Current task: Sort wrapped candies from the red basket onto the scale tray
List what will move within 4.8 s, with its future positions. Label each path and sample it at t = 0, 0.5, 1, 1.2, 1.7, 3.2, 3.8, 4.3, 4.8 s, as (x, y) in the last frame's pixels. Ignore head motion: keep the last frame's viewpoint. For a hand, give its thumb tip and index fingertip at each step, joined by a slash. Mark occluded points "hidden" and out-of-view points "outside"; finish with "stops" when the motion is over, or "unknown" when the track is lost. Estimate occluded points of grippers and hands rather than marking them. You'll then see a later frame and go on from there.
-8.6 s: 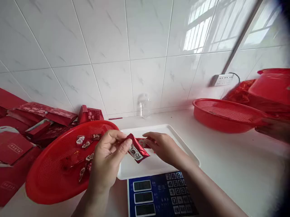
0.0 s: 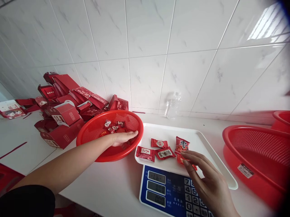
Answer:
red candy with yellow lettering: hidden hidden hidden hidden hidden hidden outside outside (188, 192)
small orange-red candy: (182, 159) (182, 159) (182, 159) (182, 159) (182, 159) (182, 159) (182, 159) (182, 159) (214, 159)
dark red candy with white heart label: hidden hidden hidden hidden hidden (181, 152) (181, 163) stops
small orange-red candy: hidden hidden hidden hidden hidden hidden outside outside (200, 186)
left hand: (139, 134)/(140, 140) (137, 136)/(137, 136) (139, 129)/(140, 132) (139, 127)/(140, 130) (141, 128)/(140, 129) (150, 152)/(154, 155) (174, 184)/(186, 207) outside/(217, 205) (196, 183)/(195, 172)
right hand: (185, 161)/(179, 157) (185, 161)/(178, 157) (185, 162)/(179, 159) (185, 163)/(178, 159) (184, 162)/(177, 159) (193, 161)/(187, 155) (196, 166)/(190, 157) (197, 167)/(187, 156) (213, 154)/(206, 153)

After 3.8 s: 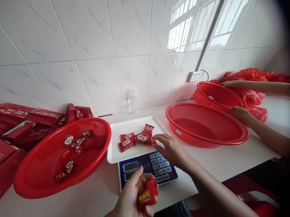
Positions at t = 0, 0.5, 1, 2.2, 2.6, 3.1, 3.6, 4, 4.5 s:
red candy with yellow lettering: (145, 197) (159, 181) (151, 165) (160, 181) hidden hidden hidden hidden hidden
small orange-red candy: (142, 143) (142, 143) (158, 134) (159, 158) hidden hidden hidden hidden hidden
dark red candy with white heart label: (143, 139) (143, 139) (143, 139) (143, 139) (143, 139) (143, 142) (144, 145) (141, 146) (145, 144)
small orange-red candy: (152, 186) (166, 170) (157, 156) (169, 175) (169, 197) (164, 190) (165, 192) (164, 191) (164, 189)
left hand: (144, 165)/(152, 176) (168, 170)/(165, 162) (154, 155)/(153, 148) (162, 156)/(169, 171) (178, 198)/(185, 213) (171, 190)/(179, 204) (172, 195)/(181, 208) (170, 195)/(181, 207) (169, 192)/(180, 205)
right hand: (154, 144)/(150, 139) (155, 144)/(149, 139) (161, 130)/(157, 131) (162, 168)/(151, 163) (149, 135)/(141, 131) (129, 156)/(121, 146) (137, 155)/(129, 138) (134, 144)/(126, 138) (143, 136)/(135, 132)

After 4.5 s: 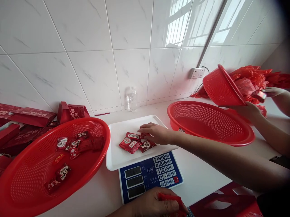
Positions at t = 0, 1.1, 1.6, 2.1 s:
dark red candy with white heart label: (146, 145) (146, 145) (148, 143) (151, 136)
small orange-red candy: (171, 199) (173, 205) (175, 208) (174, 208)
left hand: (179, 205)/(189, 216) (187, 216)/outside outside outside
right hand: (145, 137)/(136, 133) (169, 123)/(164, 118) (152, 146)/(144, 139) (154, 139)/(149, 137)

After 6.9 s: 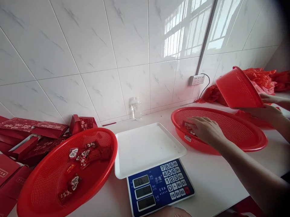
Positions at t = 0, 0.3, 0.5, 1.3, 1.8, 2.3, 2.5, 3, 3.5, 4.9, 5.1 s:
red candy with yellow lettering: hidden hidden (146, 169) (137, 155) (129, 146) (137, 153) (135, 154) (140, 160) (137, 158) (141, 163) (140, 168)
small orange-red candy: hidden hidden (144, 142) (142, 140) (144, 138) (139, 133) stops
small orange-red candy: hidden (182, 195) (150, 156) (140, 152) (133, 137) (141, 138) (142, 139) (145, 140) (144, 143) (148, 149) (146, 149)
right hand: (189, 122)/(185, 121) (166, 137)/(161, 132) (155, 144)/(152, 149) (143, 135)/(149, 146) (147, 131)/(150, 137) (143, 135)/(149, 146) (146, 134)/(150, 146) (142, 144)/(147, 154) (149, 143)/(144, 143) (145, 153)/(153, 161) (148, 146)/(152, 160)

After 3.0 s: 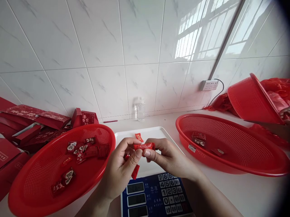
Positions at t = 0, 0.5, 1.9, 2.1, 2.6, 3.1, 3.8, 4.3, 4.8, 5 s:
red candy with yellow lettering: (135, 171) (131, 171) (135, 178) (133, 183) (120, 148) (139, 148) (139, 151) (146, 149) (154, 146) (158, 145)
small orange-red candy: (144, 146) (143, 150) (146, 157) (144, 158) (146, 144) hidden hidden (144, 145) stops
left hand: (142, 148)/(142, 146) (139, 152)/(142, 148) (136, 153)/(138, 166) (132, 151)/(136, 168) (116, 130)/(121, 135) (143, 149)/(130, 133) (133, 145)/(134, 141) (133, 141)/(132, 132) (137, 146)/(139, 137) (144, 159)/(148, 148)
right hand: (140, 151)/(145, 161) (148, 151)/(142, 151) (142, 163)/(151, 172) (146, 155)/(150, 170) (147, 142)/(152, 152) (141, 147)/(143, 152) (142, 144)/(150, 157) (149, 144)/(151, 152) (147, 152)/(143, 152) (150, 145)/(143, 142)

